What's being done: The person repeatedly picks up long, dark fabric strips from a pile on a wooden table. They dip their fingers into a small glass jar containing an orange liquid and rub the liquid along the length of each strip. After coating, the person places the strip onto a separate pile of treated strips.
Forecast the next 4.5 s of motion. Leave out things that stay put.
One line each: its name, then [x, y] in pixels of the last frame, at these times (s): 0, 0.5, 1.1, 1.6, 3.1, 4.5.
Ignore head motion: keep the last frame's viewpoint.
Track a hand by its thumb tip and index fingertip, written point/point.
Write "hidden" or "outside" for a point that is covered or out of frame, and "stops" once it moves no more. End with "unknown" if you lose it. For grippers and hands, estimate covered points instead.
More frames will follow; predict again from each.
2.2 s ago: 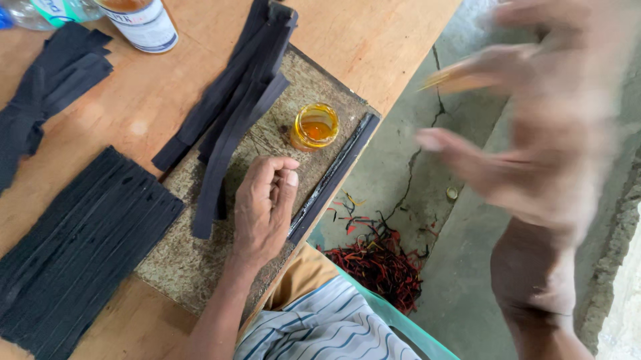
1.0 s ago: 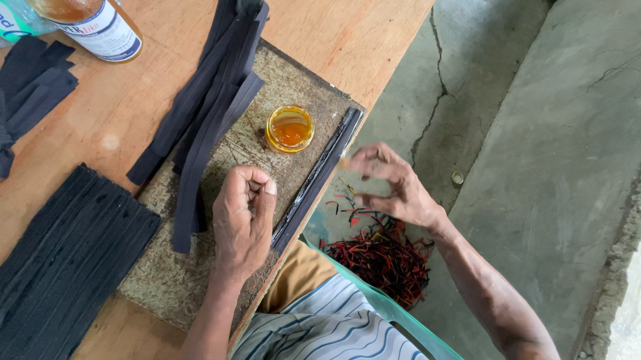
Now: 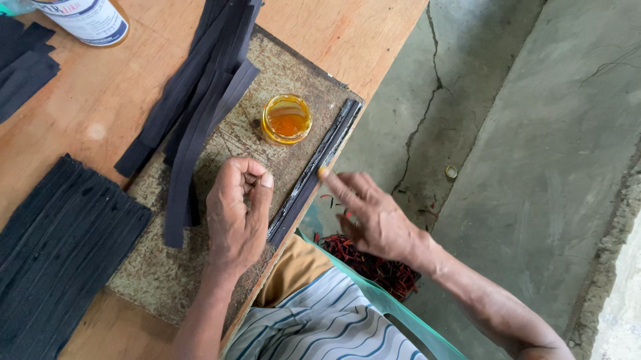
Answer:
left hand: [270, 175]/[263, 173] [265, 172]/[260, 171] [265, 169]/[260, 169] [268, 180]/[259, 162] [260, 168]/[253, 142] [261, 171]/[256, 146]
right hand: [342, 218]/[324, 169] [353, 221]/[328, 179] [334, 196]/[315, 138] [313, 156]/[276, 126] [310, 281]/[287, 224] [329, 228]/[318, 176]

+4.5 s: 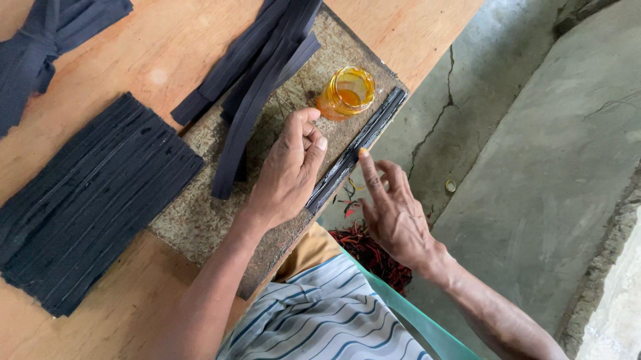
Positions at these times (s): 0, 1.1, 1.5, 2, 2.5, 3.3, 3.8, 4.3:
long dark fabric strip: [356, 150] [356, 150] [356, 150] [356, 150] [355, 149] [380, 171] [157, 216] [140, 222]
left hand: [323, 136]/[318, 113] [317, 138]/[314, 119] [299, 188]/[289, 159] [301, 203]/[283, 165] [312, 208]/[295, 168] [278, 234]/[271, 233] [67, 308]/[65, 296] [79, 299]/[70, 303]
right hand: [363, 205]/[366, 153] [354, 241]/[316, 210] [431, 151]/[430, 102] [411, 88]/[439, 35] [414, 84]/[430, 37] [486, 129]/[532, 55] [244, 132]/[230, 82] [214, 149]/[195, 99]

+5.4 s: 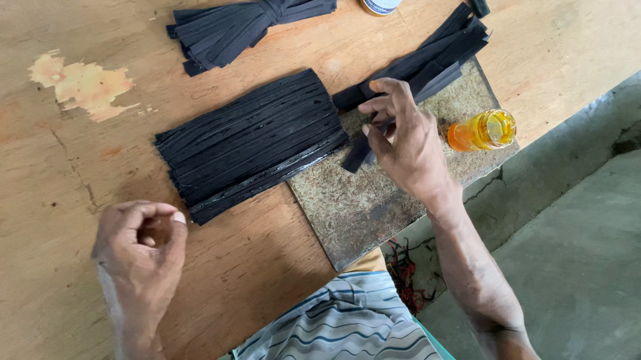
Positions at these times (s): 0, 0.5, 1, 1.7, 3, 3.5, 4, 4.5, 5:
long dark fabric strip: [418, 84] [418, 84] [394, 224] [412, 208] [462, 181] [459, 181] [461, 178] [463, 180] [463, 184]
left hand: [176, 216]/[167, 213] [232, 220]/[217, 231] [430, 245]/[418, 235] [457, 222]/[468, 212] [440, 210]/[438, 200] [438, 212]/[427, 188] [436, 212]/[426, 190] [436, 213]/[431, 192] [444, 225]/[436, 191]
right hand: [370, 125]/[377, 84] [366, 174]/[357, 141] [464, 235]/[495, 182] [517, 205]/[551, 162] [523, 153]/[546, 139] [513, 160]/[578, 124] [486, 174]/[568, 124] [488, 174]/[566, 124] [540, 174]/[593, 128]

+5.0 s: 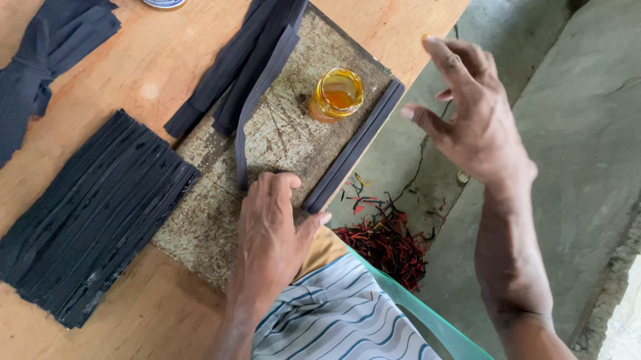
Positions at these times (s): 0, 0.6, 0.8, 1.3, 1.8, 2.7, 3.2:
left hand: [325, 215]/[297, 186] [313, 204]/[293, 186] [313, 205]/[294, 186] [310, 200]/[291, 185] stops
right hand: [403, 118]/[428, 46] [357, 140]/[328, 106] [376, 132]/[344, 90] [456, 135]/[525, 55] [382, 170]/[403, 93] [367, 193]/[386, 117] [354, 224]/[343, 175]

